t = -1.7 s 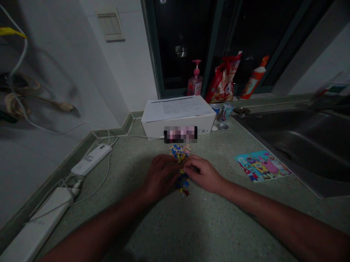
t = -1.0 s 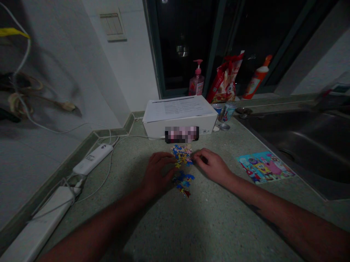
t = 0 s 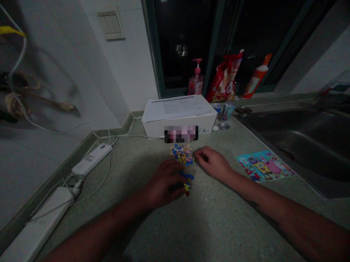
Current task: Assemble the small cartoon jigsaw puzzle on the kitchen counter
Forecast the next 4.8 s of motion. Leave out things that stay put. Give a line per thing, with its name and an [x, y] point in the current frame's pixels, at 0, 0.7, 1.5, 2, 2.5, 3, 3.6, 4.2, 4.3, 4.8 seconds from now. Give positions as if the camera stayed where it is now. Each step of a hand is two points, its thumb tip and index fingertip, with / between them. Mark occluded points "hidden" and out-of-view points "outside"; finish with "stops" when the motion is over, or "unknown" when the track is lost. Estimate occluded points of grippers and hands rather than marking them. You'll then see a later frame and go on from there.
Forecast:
left hand: [185, 191]/[189, 183] [170, 163]/[172, 153] [170, 162]/[174, 156] [171, 162]/[174, 156] [170, 161]/[172, 156] [169, 161]/[170, 157] [167, 160]/[168, 159] [166, 154]/[170, 150] [167, 155]/[171, 152] [170, 158]/[171, 157]
right hand: [198, 156]/[196, 158] [197, 156]/[195, 158] [197, 156]/[195, 159] [197, 156]/[195, 159] [197, 156]/[195, 158] [197, 156]/[195, 158] [197, 156]/[195, 159] [193, 157]/[191, 159] [193, 157]/[190, 159] [188, 161]/[185, 160]

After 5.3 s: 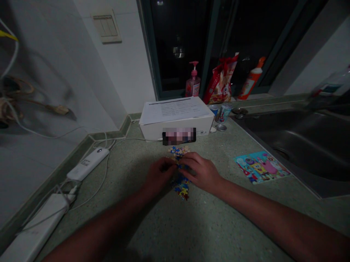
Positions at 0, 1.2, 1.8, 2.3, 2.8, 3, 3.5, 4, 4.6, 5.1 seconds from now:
blue puzzle piece: [180, 167] [199, 147] [201, 148] hidden hidden hidden hidden [200, 148] stops
left hand: [176, 167]/[175, 167] [167, 161]/[167, 161] [167, 162]/[167, 161] [167, 161]/[168, 161] [166, 161]/[168, 161] [163, 160]/[165, 158] [164, 162]/[169, 156] [166, 164]/[170, 161] [165, 166]/[168, 164] [164, 171]/[166, 171]
right hand: [181, 170]/[177, 163] [200, 149]/[200, 145] [202, 149]/[202, 147] [207, 154]/[196, 152] [205, 157]/[194, 155] [205, 157]/[195, 156] [204, 157]/[195, 157] [202, 161]/[194, 162] [204, 158]/[196, 158] [203, 158]/[195, 159]

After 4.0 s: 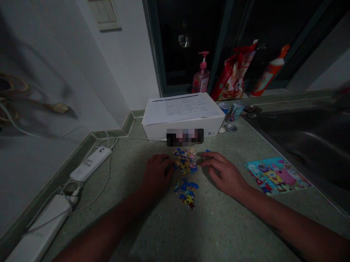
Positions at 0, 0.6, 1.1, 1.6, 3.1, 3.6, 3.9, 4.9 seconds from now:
blue puzzle piece: hidden hidden hidden hidden hidden [191, 173] [191, 173] [205, 157]
left hand: [170, 167]/[174, 163] [169, 169]/[172, 167] [168, 175]/[171, 176] [170, 177]/[173, 178] [170, 170]/[173, 170] [183, 170]/[185, 169] [185, 174]/[185, 172] [169, 161]/[169, 160]
right hand: [209, 167]/[201, 167] [212, 163]/[203, 163] [211, 164]/[202, 164] [210, 164]/[201, 163] [201, 167]/[195, 165] [192, 176]/[188, 169] [193, 175]/[189, 170] [205, 160]/[204, 155]

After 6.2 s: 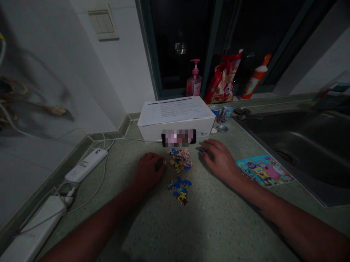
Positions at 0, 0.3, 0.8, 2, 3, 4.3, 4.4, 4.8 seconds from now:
blue puzzle piece: hidden hidden hidden [180, 173] [190, 165] [184, 186] stops
left hand: [164, 163]/[164, 160] [164, 163]/[164, 162] [162, 160]/[163, 162] [176, 169]/[177, 173] [163, 159]/[163, 161] [167, 165]/[169, 163] [167, 165]/[169, 162] [171, 166]/[173, 160]
right hand: [205, 152]/[201, 148] [201, 156]/[196, 153] [197, 160]/[191, 156] [184, 174]/[179, 169] [193, 166]/[190, 160] [185, 191]/[181, 183] [186, 182]/[182, 174] [190, 169]/[185, 164]

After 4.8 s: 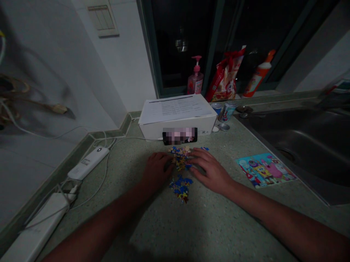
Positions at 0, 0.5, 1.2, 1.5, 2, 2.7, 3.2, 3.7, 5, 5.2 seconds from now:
blue puzzle piece: [188, 167] [188, 167] [187, 167] [182, 169] [182, 168] [185, 166] [192, 159] [192, 159] [184, 177] [182, 183]
left hand: [172, 164]/[174, 159] [171, 161]/[172, 161] [176, 165]/[177, 168] [178, 166]/[178, 170] [179, 167]/[179, 171] [172, 163]/[173, 165] [164, 157]/[166, 160] [165, 158]/[166, 160] [165, 160]/[168, 158] [167, 163]/[172, 157]
right hand: [192, 167]/[186, 163] [192, 168]/[185, 163] [185, 170]/[182, 162] [183, 171]/[182, 164] [187, 168]/[183, 164] [189, 166]/[185, 162] [197, 160]/[195, 156] [197, 160]/[194, 156] [189, 177]/[185, 174] [187, 183]/[183, 181]

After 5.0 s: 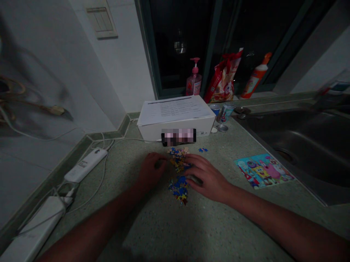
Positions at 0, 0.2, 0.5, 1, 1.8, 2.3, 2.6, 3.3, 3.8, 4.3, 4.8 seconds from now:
blue puzzle piece: [183, 179] [181, 184] [179, 185] [179, 185] hidden hidden hidden hidden hidden hidden hidden
left hand: [164, 161]/[167, 160] [166, 164]/[171, 158] [168, 165]/[174, 158] [169, 165]/[173, 159] [169, 165]/[170, 165] [172, 166]/[174, 169] [171, 167]/[173, 168] [170, 167]/[175, 168] [169, 166]/[173, 166] [167, 165]/[172, 164] [176, 170]/[177, 166]
right hand: [188, 178]/[184, 176] [186, 185]/[182, 182] [184, 191]/[181, 187] [184, 187]/[182, 183] [185, 177]/[182, 175] [183, 172]/[178, 166] [184, 172]/[177, 168] [182, 173]/[178, 168] [187, 174]/[177, 175] [189, 170]/[180, 172] [184, 170]/[180, 165]

